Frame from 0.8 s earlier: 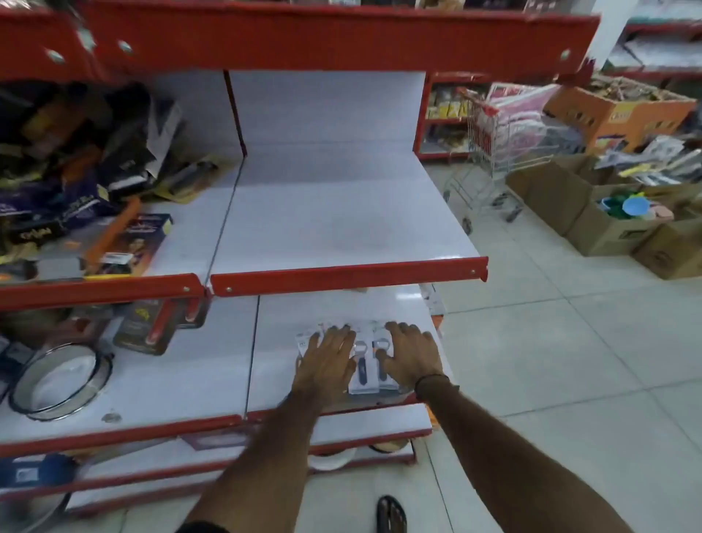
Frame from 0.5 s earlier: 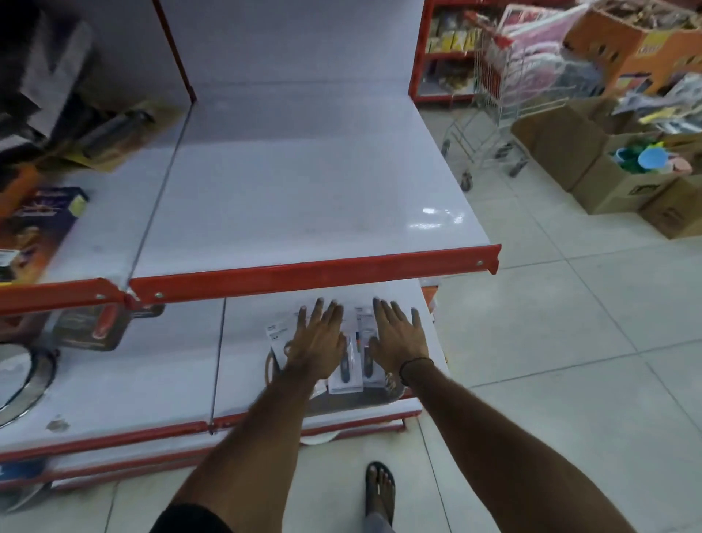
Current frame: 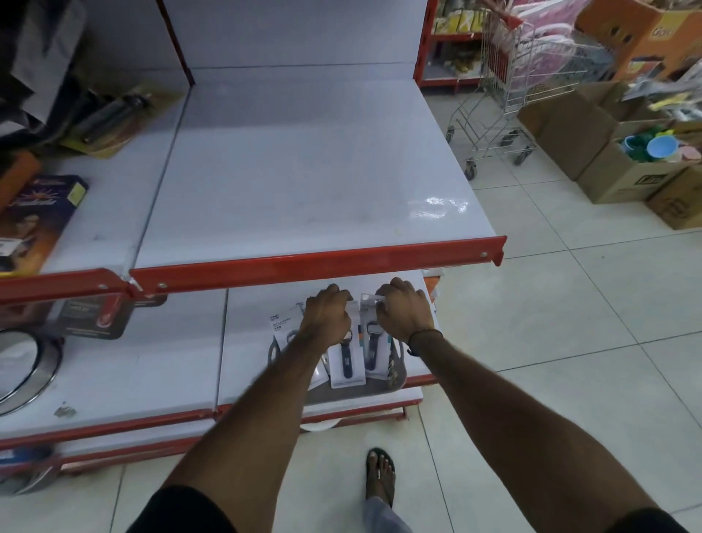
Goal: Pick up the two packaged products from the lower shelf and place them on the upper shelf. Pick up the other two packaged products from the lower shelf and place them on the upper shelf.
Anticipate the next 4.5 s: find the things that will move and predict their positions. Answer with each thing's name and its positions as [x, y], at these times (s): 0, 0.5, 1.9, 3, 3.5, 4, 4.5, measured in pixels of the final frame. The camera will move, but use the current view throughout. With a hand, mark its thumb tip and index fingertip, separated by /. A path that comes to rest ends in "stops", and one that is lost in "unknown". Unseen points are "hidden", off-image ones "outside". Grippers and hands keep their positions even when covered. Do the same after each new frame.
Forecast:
packaged dark bottle opener: [347, 354] [318, 341] [236, 220] [244, 217] stops
packaged dark bottle opener: [374, 344] [369, 338] [291, 211] [287, 221] stops
packaged white bottle opener: [294, 343] [294, 343] [294, 343] [294, 343] [294, 343] [302, 363] [284, 344]
packaged white bottle opener: hidden [327, 344] [327, 344] [327, 344] [327, 344] [330, 343] [359, 321]
left hand: [344, 313]/[348, 301] [306, 307]/[319, 284] [219, 151]/[237, 148] [282, 352]/[288, 318] [291, 328]/[283, 302] [291, 326]/[296, 322] [278, 285]/[291, 261]
right hand: [380, 303]/[379, 294] [377, 306]/[370, 296] [285, 146]/[280, 150] [333, 337]/[330, 315] [309, 316]/[306, 284] [327, 313]/[320, 306] [365, 278]/[348, 256]

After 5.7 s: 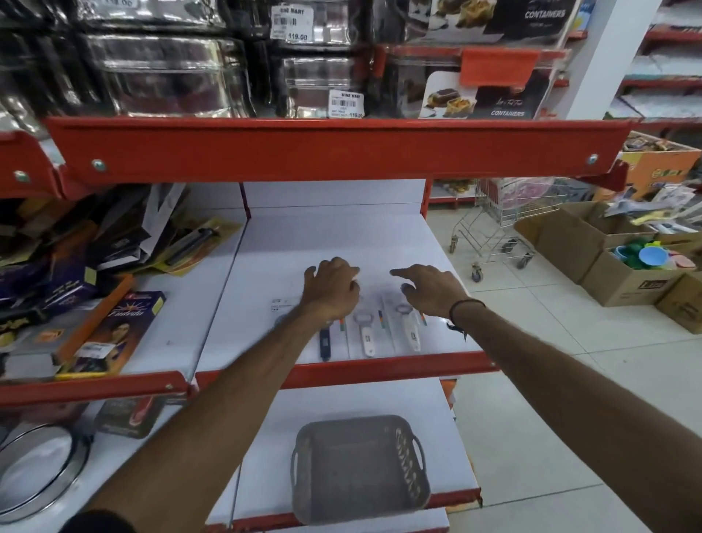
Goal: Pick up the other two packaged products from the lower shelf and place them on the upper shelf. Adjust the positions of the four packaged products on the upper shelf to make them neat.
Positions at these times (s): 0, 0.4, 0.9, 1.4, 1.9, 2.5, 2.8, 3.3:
packaged dark bottle opener: [282, 315] [282, 335] [274, 339] [271, 345] [280, 349] stops
left hand: [346, 282]/[350, 269] [289, 344]/[288, 304] [279, 353]/[283, 310] [296, 336]/[290, 303] [328, 356]/[324, 320] [372, 338]/[366, 307] [373, 351]/[365, 323] [370, 352]/[364, 322]
right hand: [403, 285]/[392, 271] [327, 343]/[323, 297] [326, 356]/[319, 313] [336, 348]/[328, 296] [368, 351]/[357, 307] [407, 340]/[393, 291] [414, 348]/[401, 303] [412, 351]/[399, 302]

